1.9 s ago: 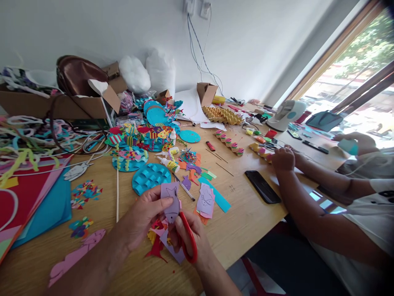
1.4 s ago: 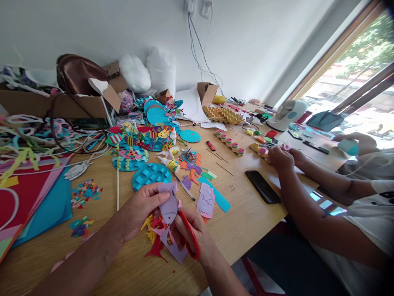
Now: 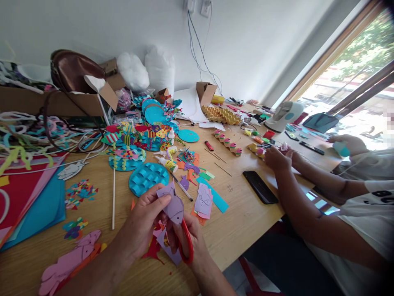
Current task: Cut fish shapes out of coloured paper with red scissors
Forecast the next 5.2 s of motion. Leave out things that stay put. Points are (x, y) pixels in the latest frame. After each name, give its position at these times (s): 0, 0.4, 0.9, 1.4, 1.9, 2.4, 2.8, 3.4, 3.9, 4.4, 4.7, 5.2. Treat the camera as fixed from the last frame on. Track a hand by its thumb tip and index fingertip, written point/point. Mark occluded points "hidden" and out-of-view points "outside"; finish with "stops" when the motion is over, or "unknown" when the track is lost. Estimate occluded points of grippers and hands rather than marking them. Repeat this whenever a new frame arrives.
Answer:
red-handled scissors: (184, 231) (184, 230) (183, 231) (184, 232) (183, 232) (183, 236) (176, 235) (196, 204) (193, 183) (194, 176) (194, 174) (189, 166)
purple paper fish cutout: (172, 205) (171, 204) (171, 208) (170, 210) (169, 211) (166, 220) (153, 216) (151, 210) (163, 193) (162, 177) (163, 175) (159, 182)
left hand: (176, 196)/(168, 198) (174, 196)/(168, 199) (175, 197)/(168, 200) (175, 199)/(169, 204) (174, 197)/(168, 203) (175, 206)/(171, 211) (163, 204)/(156, 209) (164, 207)/(161, 205) (149, 178)/(156, 181) (170, 189)/(169, 188) (164, 185)/(166, 183) (164, 189)/(163, 192)
right hand: (174, 218)/(160, 227) (173, 217)/(160, 231) (172, 213)/(158, 227) (173, 216)/(166, 236) (174, 217)/(173, 239) (173, 222)/(175, 243) (171, 227)/(166, 251) (177, 214)/(184, 210) (175, 193)/(182, 188) (173, 180)/(180, 179) (175, 179)/(182, 178) (170, 175)/(177, 171)

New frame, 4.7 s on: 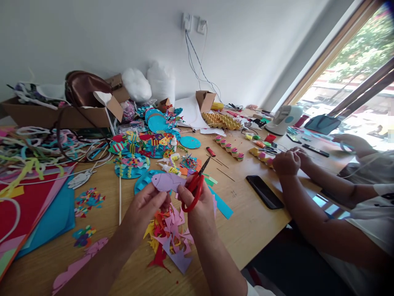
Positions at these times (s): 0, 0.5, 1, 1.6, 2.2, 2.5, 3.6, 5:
red-handled scissors: (197, 180) (191, 172) (190, 221) (203, 184) (181, 220) (179, 221) (182, 225) (182, 225)
purple paper fish cutout: (167, 182) (164, 188) (158, 183) (174, 191) (152, 179) (154, 181) (158, 185) (159, 188)
left hand: (169, 190)/(171, 189) (169, 195)/(168, 198) (161, 188)/(161, 191) (172, 189)/(170, 193) (166, 183)/(166, 186) (167, 184)/(167, 183) (170, 189)/(173, 191) (170, 192)/(172, 197)
right hand: (179, 185)/(185, 184) (174, 181)/(180, 178) (177, 219)/(186, 236) (184, 190)/(191, 186) (171, 218)/(180, 234) (166, 216)/(178, 234) (171, 217)/(181, 237) (173, 220)/(183, 236)

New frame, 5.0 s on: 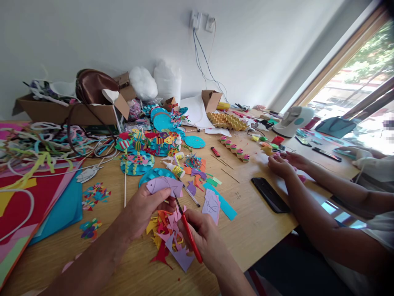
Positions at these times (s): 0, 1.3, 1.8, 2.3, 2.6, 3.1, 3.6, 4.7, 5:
red-handled scissors: (186, 224) (188, 227) (190, 230) (190, 230) (190, 229) (190, 230) (190, 234) (197, 195) (202, 188)
purple paper fish cutout: (164, 186) (170, 197) (174, 203) (175, 205) (175, 206) (175, 207) (174, 217) (171, 203) (175, 184)
left hand: (175, 190)/(177, 195) (179, 194)/(173, 197) (185, 199)/(177, 202) (186, 198)/(180, 204) (184, 199)/(179, 205) (185, 199)/(179, 205) (187, 207)/(181, 213) (173, 202)/(173, 191) (182, 193)/(181, 193)
right hand: (177, 218)/(186, 235) (174, 222)/(185, 241) (181, 221)/(180, 240) (182, 219)/(182, 239) (182, 220)/(182, 239) (181, 218)/(184, 241) (182, 224)/(187, 246) (180, 207)/(187, 200) (183, 192)/(190, 188)

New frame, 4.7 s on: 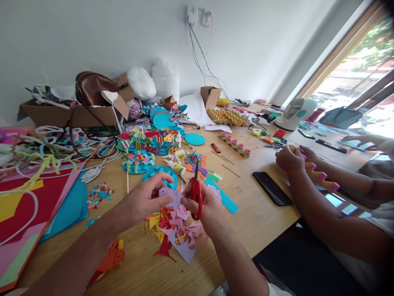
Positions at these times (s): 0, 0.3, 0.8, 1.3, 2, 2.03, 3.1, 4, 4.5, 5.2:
red-handled scissors: (196, 189) (201, 182) (185, 219) (185, 220) (185, 220) (185, 220) (187, 223) stops
purple paper fish cutout: (171, 197) (174, 179) (160, 173) (163, 177) (163, 179) (163, 179) (167, 182) (168, 185) (170, 187) (169, 188)
left hand: (172, 197)/(173, 186) (181, 188)/(180, 188) (168, 180)/(167, 186) (170, 187)/(169, 188) (170, 188)/(168, 189) (170, 188)/(168, 189) (171, 191)/(171, 193) (170, 192)/(175, 193) (173, 195)/(175, 197) (177, 190)/(170, 191)
right hand: (179, 201)/(186, 194) (182, 186)/(189, 183) (174, 217)/(187, 234) (172, 216)/(188, 231) (172, 217)/(187, 231) (172, 217)/(187, 231) (174, 221)/(189, 234) (174, 222)/(189, 236) (176, 222)/(189, 236) (177, 215)/(180, 233)

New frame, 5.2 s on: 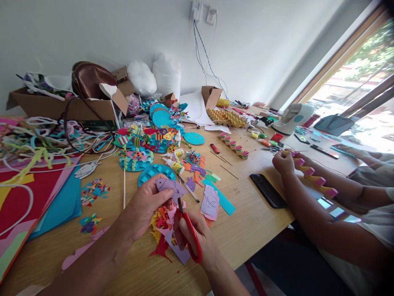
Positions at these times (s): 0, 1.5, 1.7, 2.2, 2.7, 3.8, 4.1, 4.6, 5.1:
purple paper fish cutout: (169, 188) (179, 193) (179, 193) (178, 194) (177, 195) (173, 198) (177, 198) (182, 201) (181, 202)
left hand: (178, 190)/(170, 191) (186, 194)/(182, 194) (186, 194)/(181, 196) (185, 197)/(181, 197) (183, 197)/(178, 197) (181, 193)/(176, 202) (184, 195)/(179, 200) (184, 196)/(183, 204) (185, 198)/(182, 205)
right hand: (177, 216)/(178, 235) (184, 215)/(178, 231) (184, 216)/(181, 233) (186, 216)/(184, 235) (183, 214)/(189, 237) (177, 223)/(190, 238) (181, 215)/(187, 236) (186, 216)/(179, 233) (188, 217)/(180, 236)

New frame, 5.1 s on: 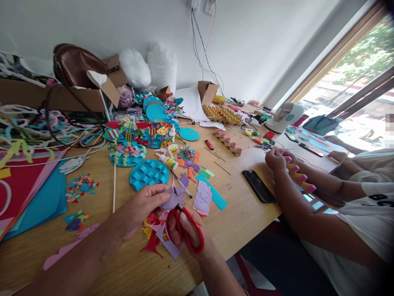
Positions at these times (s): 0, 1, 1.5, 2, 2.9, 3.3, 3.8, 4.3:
purple paper fish cutout: (173, 198) (171, 198) (165, 199) (167, 199) (170, 199) (169, 200) (161, 204) (163, 206)
left hand: (177, 193)/(174, 201) (172, 193)/(169, 202) (170, 190)/(165, 195) (172, 192)/(166, 197) (174, 195)/(169, 200) (171, 194)/(167, 199) (169, 197)/(165, 202) (171, 198)/(167, 204)
right hand: (179, 213)/(171, 231) (173, 213)/(173, 232) (170, 220)/(181, 234) (167, 215)/(177, 234) (171, 214)/(172, 232) (172, 215)/(174, 234) (167, 218)/(178, 240) (169, 219)/(176, 239)

